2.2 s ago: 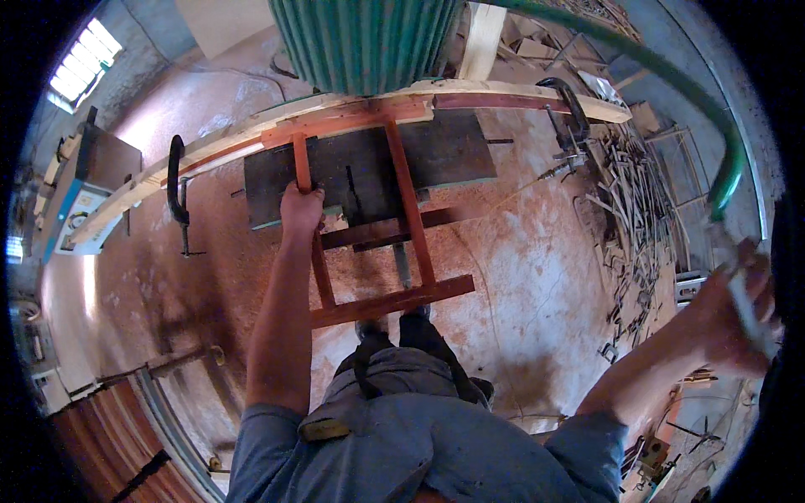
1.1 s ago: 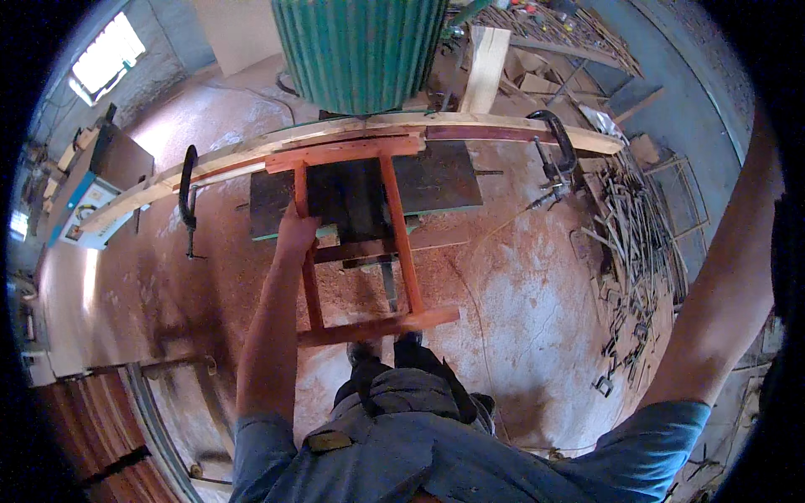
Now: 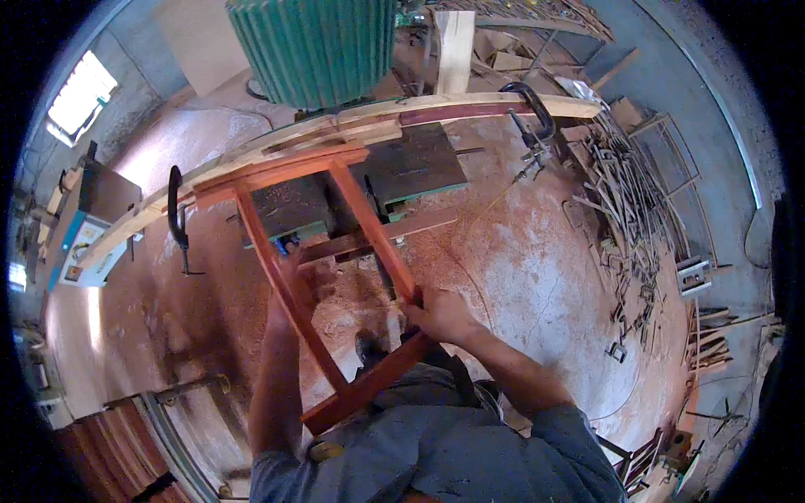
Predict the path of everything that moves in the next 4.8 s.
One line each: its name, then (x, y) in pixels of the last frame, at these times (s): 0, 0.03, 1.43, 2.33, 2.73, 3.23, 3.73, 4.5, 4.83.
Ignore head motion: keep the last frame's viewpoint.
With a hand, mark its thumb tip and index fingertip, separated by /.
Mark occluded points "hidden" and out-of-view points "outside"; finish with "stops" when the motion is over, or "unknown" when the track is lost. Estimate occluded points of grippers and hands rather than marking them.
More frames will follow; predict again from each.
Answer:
red-brown wooden chair frame: (333, 270) (339, 269) (352, 225) (351, 226) (341, 236) (339, 242) (343, 264) (327, 257) (331, 248)
metal air blow gun: (531, 163) (531, 163) (531, 163) (531, 163) (531, 163) (532, 166) (557, 168) (542, 136) (541, 155)
left hand: (286, 257)/(309, 249) (279, 268)/(307, 258) (322, 278)/(312, 268) (312, 222)/(300, 218) (306, 221)/(300, 214) (295, 230)/(285, 233) (301, 250)/(295, 248) (284, 249)/(283, 238) (288, 238)/(289, 230)
right hand: (402, 309)/(414, 302) (411, 303)/(422, 296) (408, 267)/(422, 259) (411, 274)/(420, 261) (563, 180)/(564, 178) (545, 166)/(534, 163) (572, 169)/(563, 158) (540, 150)/(536, 141) (546, 171)/(539, 165)

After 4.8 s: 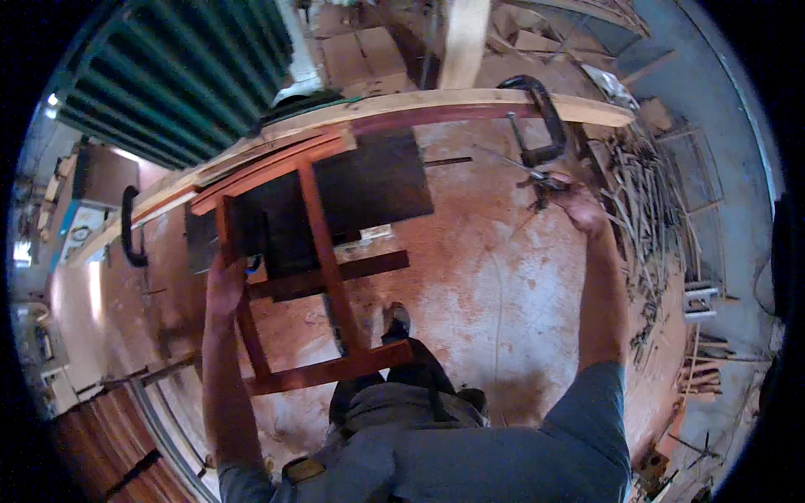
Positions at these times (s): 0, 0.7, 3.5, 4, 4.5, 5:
red-brown wooden chair frame: (283, 270) (285, 262) (319, 242) (291, 256) (291, 250) (295, 248)
green drill press lever: hidden hidden hidden hidden (697, 114) (605, 157)
metal air blow gun: (541, 180) (532, 191) (510, 208) stops
left hand: (237, 262)/(239, 253) (244, 245)/(242, 245) (268, 219)/(263, 225) (251, 231)/(247, 236) (252, 226)/(244, 230) (254, 222)/(247, 227)

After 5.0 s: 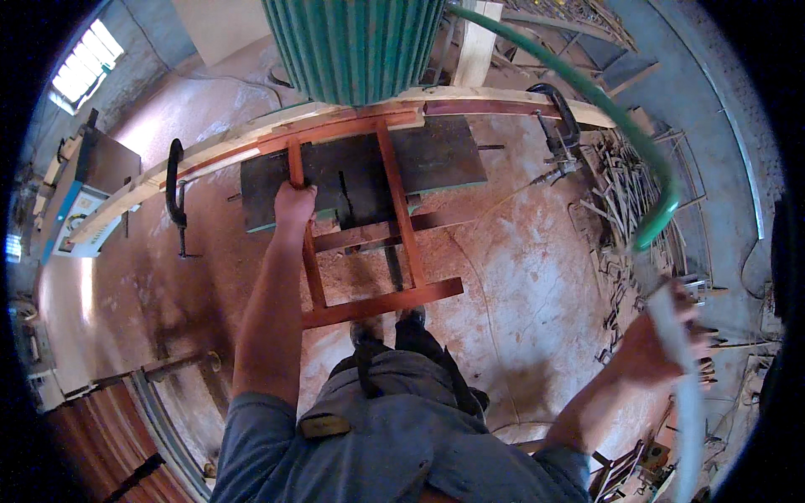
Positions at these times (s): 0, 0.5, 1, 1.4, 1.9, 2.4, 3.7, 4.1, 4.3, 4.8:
red-brown wooden chair frame: (352, 214) (351, 218) (244, 330) (196, 423) (245, 428) (278, 461) (196, 502) outside (156, 502) (154, 480)
green drill press lever: (623, 123) (635, 19) hidden hidden hidden hidden hidden hidden hidden hidden
left hand: (313, 186)/(303, 192) (312, 192)/(302, 196) (227, 357)/(220, 358) (209, 428)/(203, 434) (262, 428)/(257, 432) (291, 453)/(289, 456) outside outside outside (319, 471)/(331, 466)

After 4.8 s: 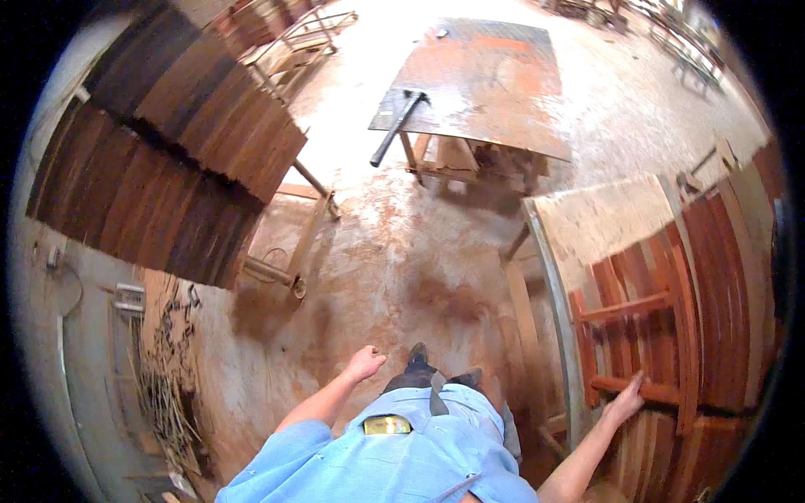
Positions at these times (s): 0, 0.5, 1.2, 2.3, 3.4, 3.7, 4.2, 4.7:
claw hammer: (398, 126) (398, 126) (398, 126) (406, 98) (429, 86) stops
worn dark-topped work table with orange stains: (484, 86) (484, 86) (484, 86) (484, 86) (475, 86) (465, 91) (473, 90) (471, 71)
left hand: (383, 358)/(376, 352) (365, 358)/(357, 352) (337, 320)/(335, 316) (307, 236)/(304, 238) (386, 117)/(385, 121) (389, 121)/(384, 126) (406, 130)/(397, 135) (399, 138)/(388, 149)
right hand: (644, 369)/(643, 372) (629, 391)/(636, 392) (512, 325)/(522, 325) (385, 158)/(384, 169) (496, 164)/(495, 180) (507, 162)/(503, 178) (533, 168)/(525, 183) (442, 129)/(460, 127)

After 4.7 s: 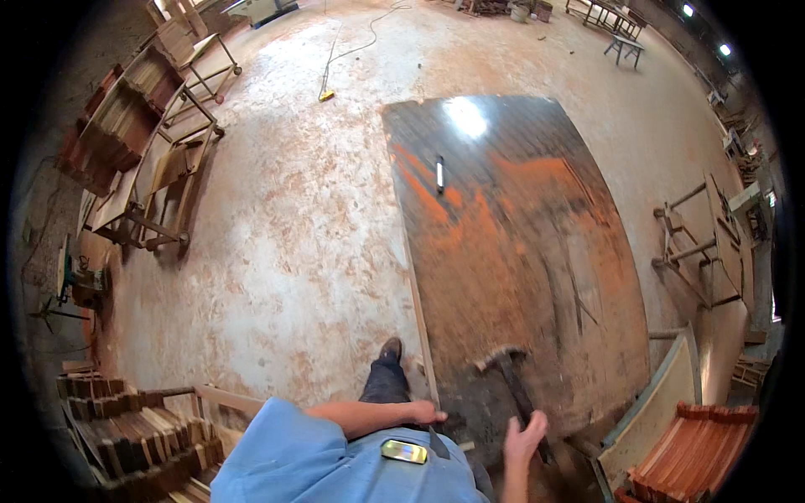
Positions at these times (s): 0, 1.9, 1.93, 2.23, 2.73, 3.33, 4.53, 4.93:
pale wooden chair frame with drilled holes: hidden (103, 103) (103, 103) (103, 103) (103, 103) (102, 113) (94, 113) (86, 129)
left hand: (446, 417)/(427, 419) (237, 255)/(240, 262) (237, 245)/(241, 253) (209, 234)/(213, 239) (211, 263)/(213, 270) (205, 222)/(210, 227) (209, 211)/(213, 218) (211, 204)/(217, 213)
right hand: (516, 421)/(539, 412) (295, 124)/(298, 128) (283, 117)/(286, 120) (212, 111)/(216, 114) (132, 97)/(131, 93) (115, 104)/(110, 103) (108, 104)/(107, 103) (101, 115)/(98, 115)

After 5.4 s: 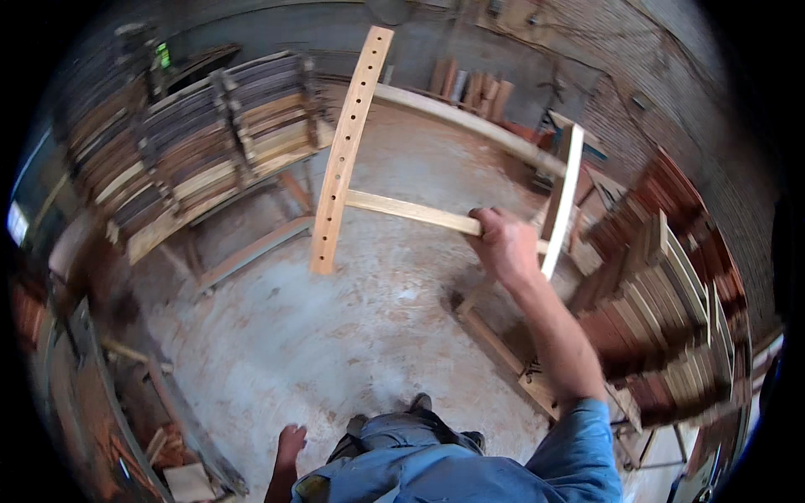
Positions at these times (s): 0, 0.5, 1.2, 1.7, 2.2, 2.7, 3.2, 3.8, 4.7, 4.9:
pale wooden chair frame with drilled holes: (447, 170) (228, 243) (122, 320) (97, 346) (65, 343) (58, 334) (55, 321) (67, 248) (81, 200) (79, 194)
left hand: (304, 428)/(303, 430) (299, 343)/(280, 323) (175, 343)/(163, 344) (134, 371)/(131, 374) (93, 358)/(91, 361) (81, 348)/(79, 352) (73, 332)/(73, 337) (74, 265)/(74, 269) (80, 220)/(81, 222) (79, 212)/(80, 214)
right hand: (471, 236)/(477, 222) (247, 300)/(254, 293) (148, 361)/(146, 351) (112, 335)/(108, 330) (97, 286)/(98, 288) (74, 255)/(76, 258) (120, 271)/(121, 272) (105, 220)/(106, 224) (109, 190)/(111, 193) (116, 177)/(117, 181)

